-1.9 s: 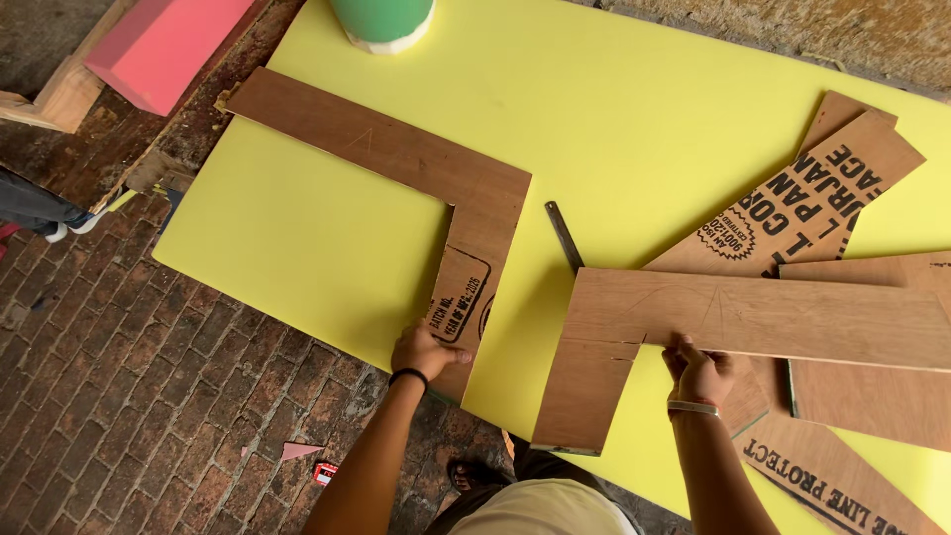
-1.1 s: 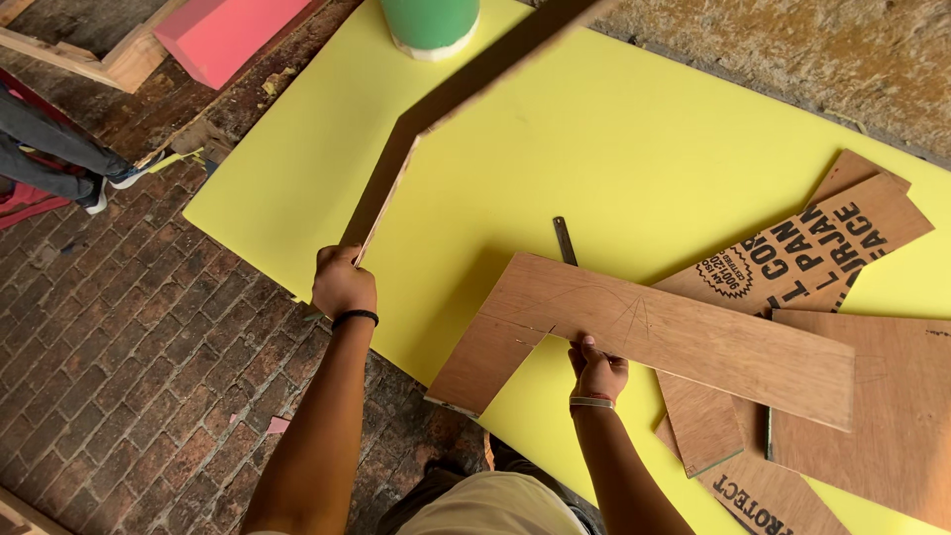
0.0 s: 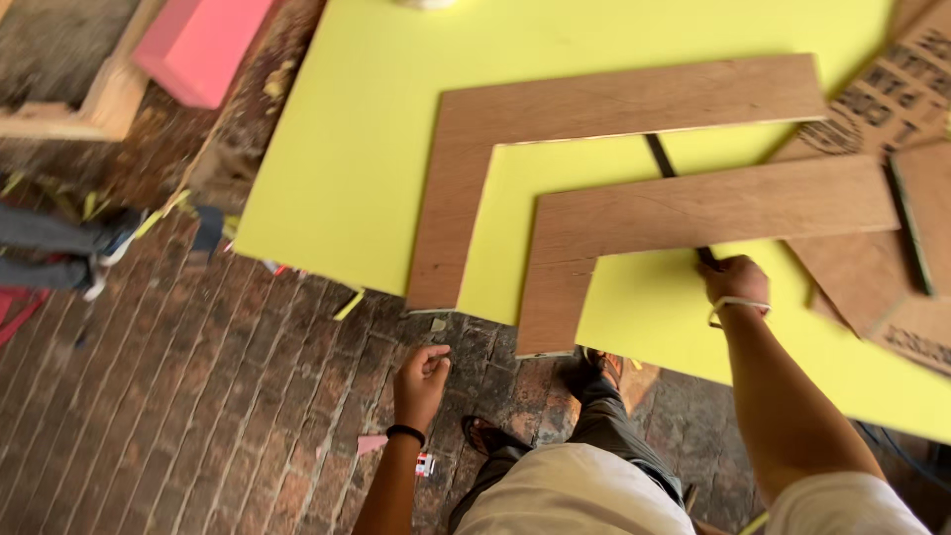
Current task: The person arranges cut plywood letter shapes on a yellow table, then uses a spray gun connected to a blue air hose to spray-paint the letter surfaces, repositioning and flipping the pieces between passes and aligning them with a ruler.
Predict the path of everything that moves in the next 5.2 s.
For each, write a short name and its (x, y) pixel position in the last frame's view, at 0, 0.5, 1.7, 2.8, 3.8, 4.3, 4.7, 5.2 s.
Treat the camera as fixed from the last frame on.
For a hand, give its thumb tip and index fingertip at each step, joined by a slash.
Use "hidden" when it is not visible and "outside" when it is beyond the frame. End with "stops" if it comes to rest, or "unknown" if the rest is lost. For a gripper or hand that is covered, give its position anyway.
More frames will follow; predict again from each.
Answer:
steel ruler: (666, 168) outside hidden hidden hidden hidden hidden hidden
left hand: (443, 360)/(442, 350) (572, 304)/(574, 298) (210, 502)/(210, 495) outside outside outside outside outside
right hand: (688, 264)/(709, 269) (913, 481)/(921, 495) (221, 346)/(218, 343) outside outside outside outside outside

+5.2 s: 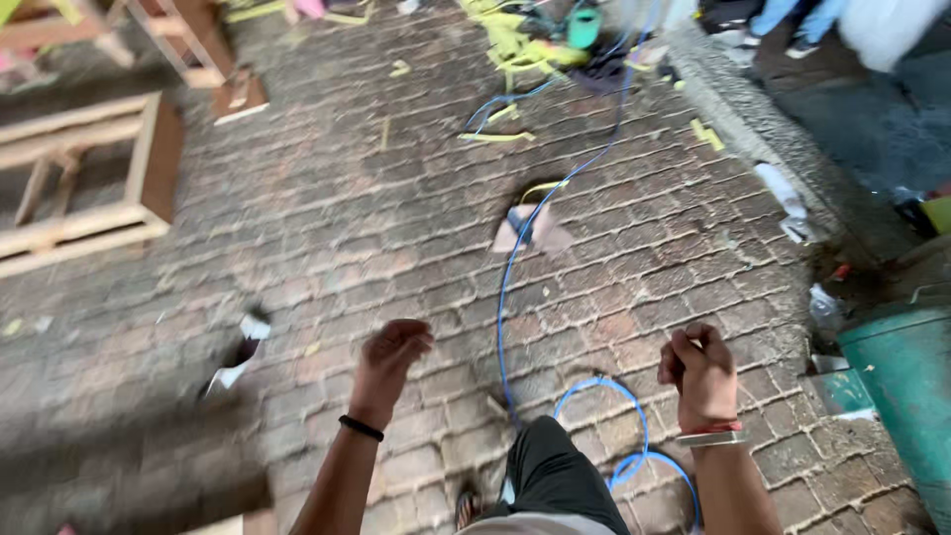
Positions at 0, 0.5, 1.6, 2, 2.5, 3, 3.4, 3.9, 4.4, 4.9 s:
metal spray gun with cup: hidden hidden outside outside outside outside outside (368, 27) (260, 291) outside
blue air hose: (504, 312) (504, 312) (504, 312) (504, 312) outside outside outside (478, 137) (424, 350) outside
left hand: (418, 337)/(424, 330) (499, 76)/(508, 78) outside outside outside outside (584, 49)/(583, 54) (536, 174)/(538, 178) (488, 365)/(495, 373) outside
right hand: (673, 338)/(679, 339) (650, 114)/(651, 112) outside outside outside outside outside (386, 111)/(368, 120) (318, 328)/(311, 346) outside

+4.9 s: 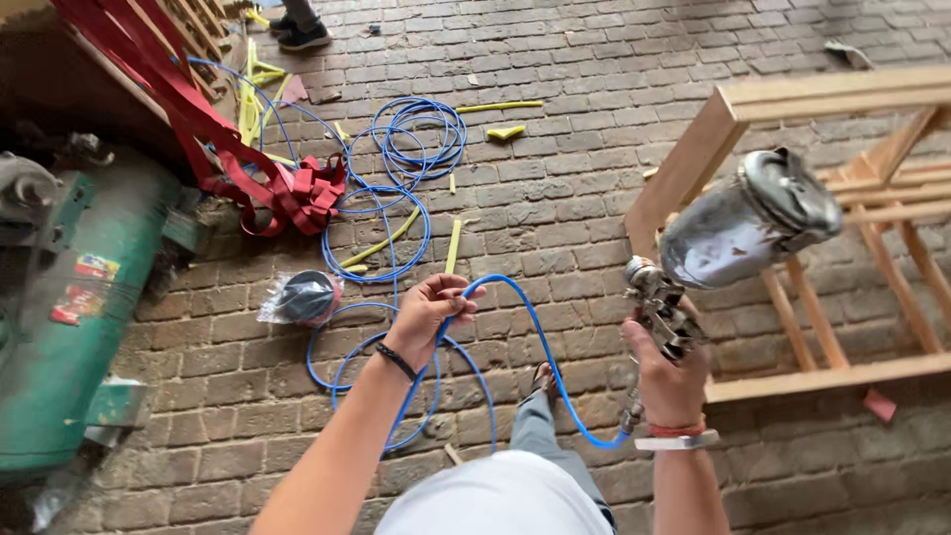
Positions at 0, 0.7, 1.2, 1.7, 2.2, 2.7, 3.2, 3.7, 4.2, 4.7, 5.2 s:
metal spray gun with cup: (701, 253) outside outside outside outside outside outside outside outside outside outside
blue air hose: (523, 297) (508, 71) outside outside outside outside outside outside outside outside outside
left hand: (460, 297)/(460, 282) (467, 17)/(463, 16) outside outside outside outside outside outside outside outside outside
right hand: (627, 324)/(647, 298) outside outside outside outside outside outside outside outside outside outside

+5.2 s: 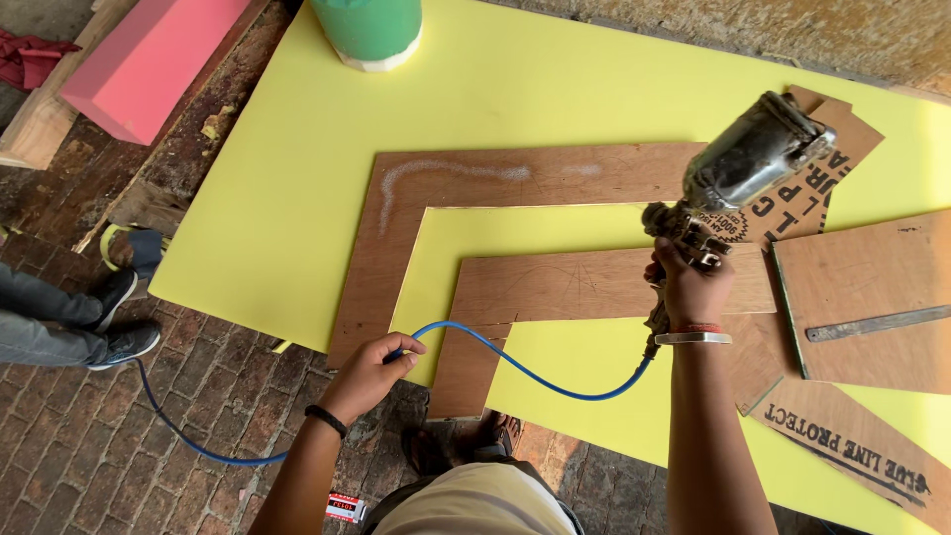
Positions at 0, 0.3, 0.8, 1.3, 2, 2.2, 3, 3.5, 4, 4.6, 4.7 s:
metal spray gun with cup: (721, 186) (824, 189) (700, 222) (433, 314) (528, 425) (559, 395) (898, 472) (536, 411) (489, 378) (186, 158) (155, 130)
blue air hose: (483, 340) (530, 350) (479, 369) (375, 435) (383, 478) (393, 469) (563, 488) (461, 498) (357, 469) (212, 394) (209, 361)
left hand: (414, 358)/(420, 352) (444, 369)/(451, 364) (409, 382)/(416, 376) (310, 443)/(320, 436) (332, 466)/(342, 458) (337, 460)/(347, 451) (493, 476)/(498, 468) (404, 491)/(408, 484) (312, 462)/(320, 455) (137, 428)/(141, 413) (120, 406)/(123, 396)
right hand: (662, 240)/(670, 230) (735, 243)/(745, 241) (641, 283)/(650, 264) (449, 377)/(455, 346) (503, 460)/(528, 428) (524, 436)/(551, 406) (779, 481)/(795, 464) (533, 468)/(540, 428) (480, 427)/(492, 398) (220, 224)/(231, 212) (195, 191)/(200, 174)

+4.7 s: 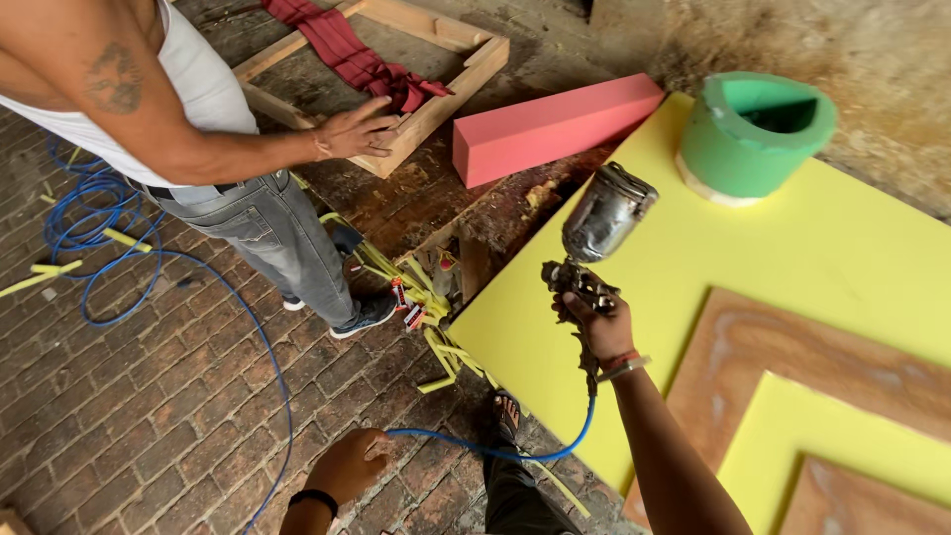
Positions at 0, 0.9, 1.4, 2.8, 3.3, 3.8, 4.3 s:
large L-shaped plywood piece with stamp: (832, 361) (832, 361) (832, 361) (832, 361) (832, 361) (831, 382) (828, 372)
smaller L-shaped plywood piece with notches: (884, 510) (884, 510) (884, 510) (884, 510) outside outside outside
metal spray gun with cup: (594, 241) (530, 159) (522, 188) (518, 205) stops
blue air hose: (478, 449) (445, 347) (455, 324) (432, 329) stops
left hand: (386, 458)/(382, 442) (450, 364)/(454, 365) (410, 371)/(411, 365) (456, 345)/(464, 344) (572, 448)/(582, 438) (667, 526)/(629, 440) (680, 528)/(657, 425)
right hand: (572, 295)/(573, 276) (489, 222)/(529, 202) (488, 241)/(532, 229) (573, 352)/(613, 352) outside outside outside

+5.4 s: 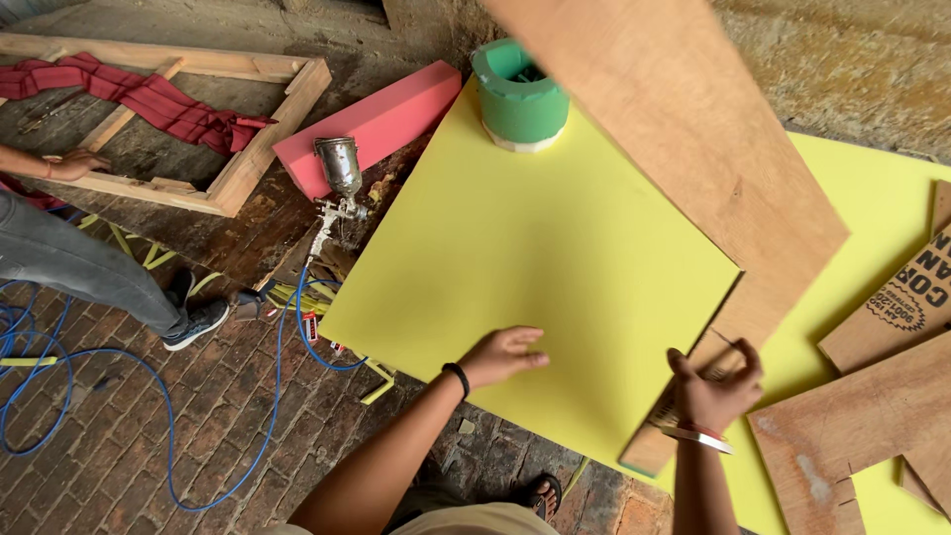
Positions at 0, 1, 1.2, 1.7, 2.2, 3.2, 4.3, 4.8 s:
large L-shaped plywood piece with stamp: (706, 149) (617, 294) (613, 291) (588, 289) (568, 289) (576, 295) (603, 305) (571, 286)
smaller L-shaped plywood piece with notches: (884, 416) (884, 416) (884, 416) (884, 416) (884, 416) (884, 416) (884, 416) (907, 499)
left hand: (542, 360)/(538, 333) (412, 221)/(412, 222) (412, 224)/(411, 214) (394, 239)/(390, 220) (373, 239)/(369, 227) (395, 241)/(396, 229) (560, 304)/(576, 285) (545, 313)/(549, 289)
right hand: (673, 356)/(744, 347) (660, 438)/(714, 423) (657, 432)/(704, 414) (618, 424)/(672, 404) (597, 416)/(655, 398) (607, 419)/(664, 407) (549, 316)/(566, 309) outside

